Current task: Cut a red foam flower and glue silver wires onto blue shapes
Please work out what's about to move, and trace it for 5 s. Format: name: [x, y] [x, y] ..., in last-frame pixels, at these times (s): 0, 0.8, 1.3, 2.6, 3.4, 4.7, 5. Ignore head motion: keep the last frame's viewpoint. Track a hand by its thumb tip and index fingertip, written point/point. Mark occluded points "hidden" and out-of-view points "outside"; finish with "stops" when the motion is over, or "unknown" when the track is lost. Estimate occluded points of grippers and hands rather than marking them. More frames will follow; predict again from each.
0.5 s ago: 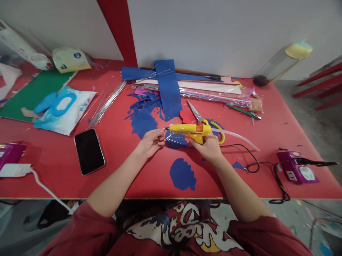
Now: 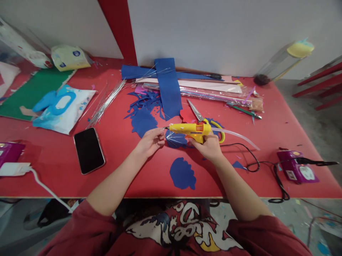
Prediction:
yellow hot glue gun: [192, 130] [218, 115] [212, 117] [206, 121] [201, 114] [191, 120] [191, 120]
long translucent glue stick: [237, 134] [259, 141] [257, 139] [249, 139] [247, 131] [234, 134] [234, 135]
short silver wire: [164, 129] [167, 131] [164, 134] [171, 136] [172, 133] [169, 134] [169, 134]
left hand: [166, 130]/[160, 134] [169, 133]/[165, 135] [164, 136]/[163, 136] [170, 151]/[172, 149] [163, 139]/[173, 133] [161, 135]/[167, 133] [161, 136]/[165, 136]
right hand: [189, 138]/[191, 135] [205, 126]/[211, 126] [204, 127]/[208, 129] [195, 134]/[196, 128] [190, 127]/[194, 123] [184, 132]/[184, 129] [184, 133]/[183, 130]

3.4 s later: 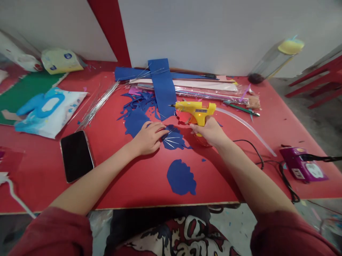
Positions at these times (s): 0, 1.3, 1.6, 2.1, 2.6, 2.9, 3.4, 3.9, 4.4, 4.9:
yellow hot glue gun: [197, 112] [187, 117] [187, 118] [187, 118] [192, 115] [191, 115] [190, 116] [190, 116] [191, 114] [197, 110]
long translucent glue stick: [247, 126] [234, 130] [234, 130] [233, 130] [236, 130] [235, 131] [233, 131] [233, 131] [235, 131] [241, 128]
left hand: [159, 140]/[169, 133] [156, 136]/[163, 134] [156, 137]/[161, 137] [158, 138]/[163, 138] [159, 138]/[165, 137] [168, 145]/[173, 130] [170, 146]/[174, 131] [170, 147]/[175, 132] [167, 143]/[168, 131] [166, 157]/[168, 154]
right hand: [187, 125]/[191, 121] [180, 131]/[180, 128] [180, 131]/[179, 130] [179, 133]/[179, 129] [184, 128]/[185, 125] [183, 128]/[185, 124] [182, 129]/[184, 126] [182, 129]/[183, 126] [183, 128]/[186, 124] [189, 126]/[189, 120]

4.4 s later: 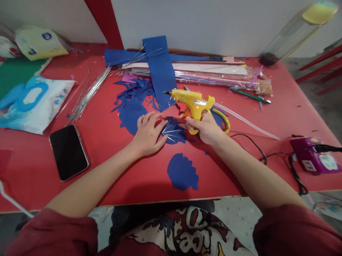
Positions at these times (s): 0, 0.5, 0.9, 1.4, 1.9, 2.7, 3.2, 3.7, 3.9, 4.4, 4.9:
yellow hot glue gun: [193, 102] [201, 97] [192, 98] [188, 111] [186, 119] [184, 120] [183, 121] [186, 119] [187, 118] [188, 115] [191, 112]
long translucent glue stick: [247, 121] [255, 117] [262, 60] [262, 77] [253, 81] [244, 82] [245, 81] [246, 81] [249, 79] [255, 75] [265, 71]
left hand: [167, 136]/[168, 123] [166, 151]/[168, 148] [161, 144]/[159, 144] [160, 146]/[161, 141] stops
right hand: [185, 119]/[187, 115] [191, 116]/[191, 110] [192, 122]/[193, 118] [190, 127]/[194, 125] [186, 133]/[199, 133] [185, 134]/[201, 136] [185, 134]/[204, 136] [186, 132]/[202, 135] [187, 131]/[204, 133] [189, 127]/[205, 127] [191, 125]/[206, 128]

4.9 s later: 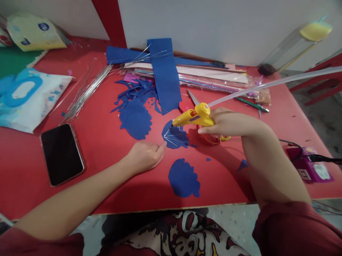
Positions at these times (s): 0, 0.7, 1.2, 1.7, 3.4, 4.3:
long translucent glue stick: [275, 82] [278, 82] [277, 83] [276, 105] hidden [273, 87]
right hand: [196, 131]/[210, 134] [198, 127]/[215, 131] [198, 127]/[212, 130] [200, 133]/[202, 129] unknown

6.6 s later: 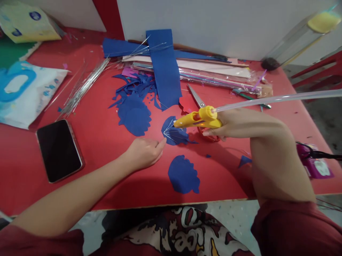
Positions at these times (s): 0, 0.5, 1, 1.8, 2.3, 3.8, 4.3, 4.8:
yellow hot glue gun: [200, 119] [190, 123] [188, 125] [193, 124] hidden [214, 126] [209, 129] [191, 125]
long translucent glue stick: [279, 99] [271, 98] [270, 96] [272, 95] hidden [287, 110] [290, 125] [272, 108]
right hand: [202, 132]/[211, 132] [193, 137]/[202, 137] [191, 139]/[200, 138] [196, 139]/[201, 137] unknown

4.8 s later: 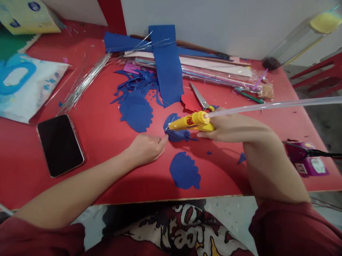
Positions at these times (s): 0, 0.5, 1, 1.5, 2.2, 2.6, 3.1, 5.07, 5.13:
yellow hot glue gun: [193, 122] [192, 115] [181, 114] [176, 121] [176, 126] [177, 127] [174, 126] [196, 126] [195, 125]
long translucent glue stick: [275, 105] [283, 115] [242, 120] [286, 114] [293, 127] [291, 128] [288, 122] [282, 104] [281, 100]
left hand: [163, 145]/[166, 137] [164, 147]/[167, 142] [193, 145]/[197, 137] [195, 152]/[187, 152] [195, 157]/[186, 160] [197, 159]/[187, 161] [197, 155]/[187, 157] [167, 153]/[169, 148] [167, 153]/[169, 148]
right hand: [196, 134]/[198, 130] [193, 129]/[195, 129] [175, 129]/[174, 133] [225, 111]/[223, 110] [206, 121]/[210, 120] [212, 128]/[214, 125] [208, 121]/[209, 119] [193, 141]/[194, 131] [192, 141]/[195, 133]

